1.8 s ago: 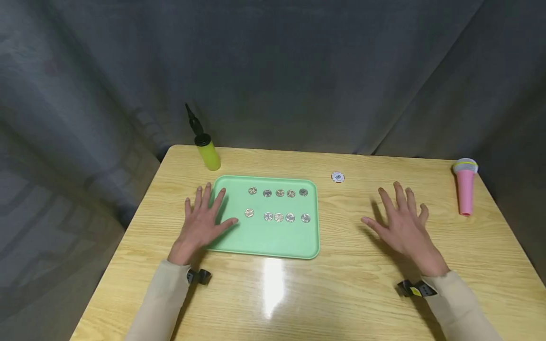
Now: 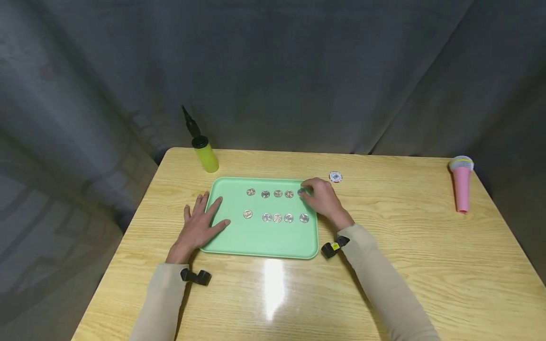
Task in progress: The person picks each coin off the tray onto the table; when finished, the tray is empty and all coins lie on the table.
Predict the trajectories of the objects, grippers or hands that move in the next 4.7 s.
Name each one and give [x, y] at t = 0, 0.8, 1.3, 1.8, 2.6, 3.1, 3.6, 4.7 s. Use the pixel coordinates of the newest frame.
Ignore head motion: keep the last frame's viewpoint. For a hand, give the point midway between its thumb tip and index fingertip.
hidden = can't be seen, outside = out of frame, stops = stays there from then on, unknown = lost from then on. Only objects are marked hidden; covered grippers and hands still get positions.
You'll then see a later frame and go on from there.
silver coin: [301, 192] [302, 192] [302, 191] [301, 196] [309, 191] [318, 190] [330, 191] [332, 193]
right hand: [304, 190] [302, 192] [302, 192] [304, 195] [313, 189] [324, 187] [337, 188] [339, 190]

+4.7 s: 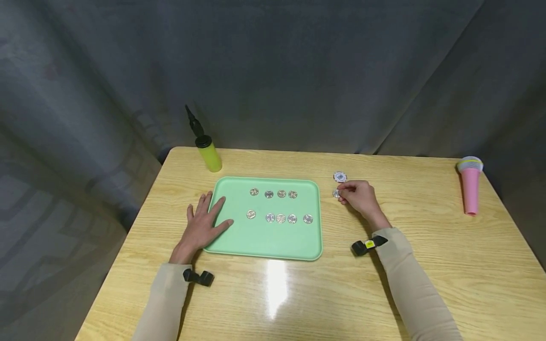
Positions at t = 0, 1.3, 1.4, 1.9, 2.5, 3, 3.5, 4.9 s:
right hand: [344, 190] [317, 182] [312, 183] [297, 190] [292, 192] [292, 192] [292, 194] [307, 187]

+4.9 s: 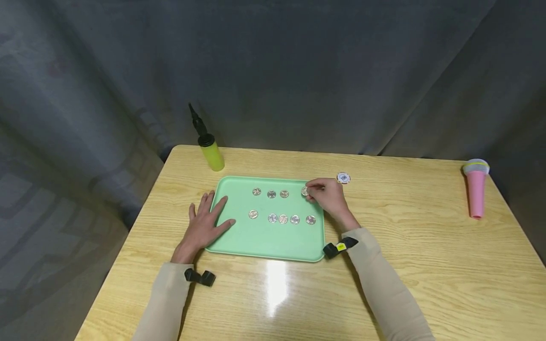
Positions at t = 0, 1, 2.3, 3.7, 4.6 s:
silver coin: [305, 192] [337, 192] [353, 195] [353, 196] hidden
right hand: [310, 188] [345, 189] [361, 192] [362, 190] [331, 184]

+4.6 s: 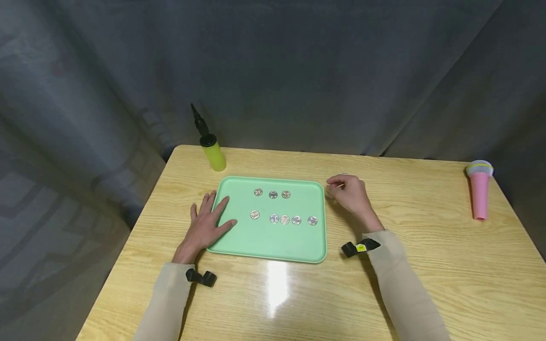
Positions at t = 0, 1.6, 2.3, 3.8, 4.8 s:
silver coin: [286, 194] [287, 194] [286, 194] [300, 194] [337, 193]
right hand: [333, 185] [285, 194] [285, 195] [305, 190] [345, 190]

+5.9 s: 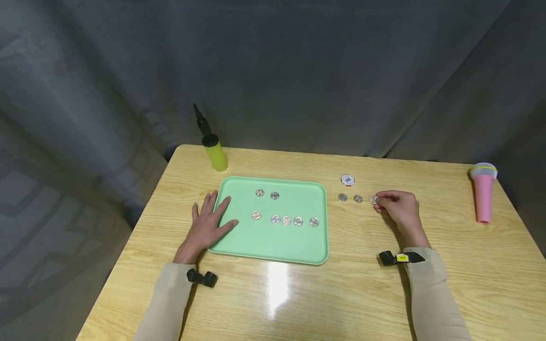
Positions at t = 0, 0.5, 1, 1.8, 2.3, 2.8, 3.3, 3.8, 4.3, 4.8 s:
right hand: [383, 197] [382, 198] [382, 198] [348, 185] [312, 187] [292, 193] [278, 195] stops

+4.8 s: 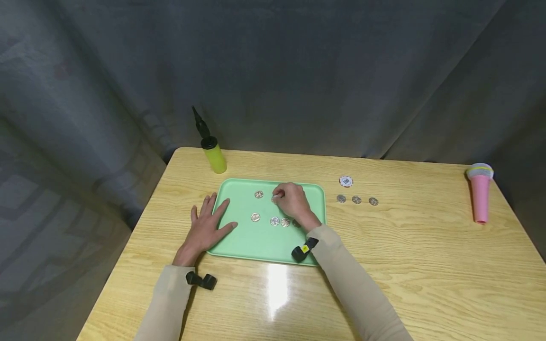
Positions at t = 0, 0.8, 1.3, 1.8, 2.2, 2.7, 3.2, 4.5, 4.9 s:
silver coin: [276, 198] [284, 199] [294, 200] [308, 198] [319, 198] [338, 197] [359, 198] [390, 203] [390, 202]
right hand: [275, 197] [287, 195] [298, 196] [312, 195] [325, 194] [346, 195] [369, 195] [401, 201] [401, 200]

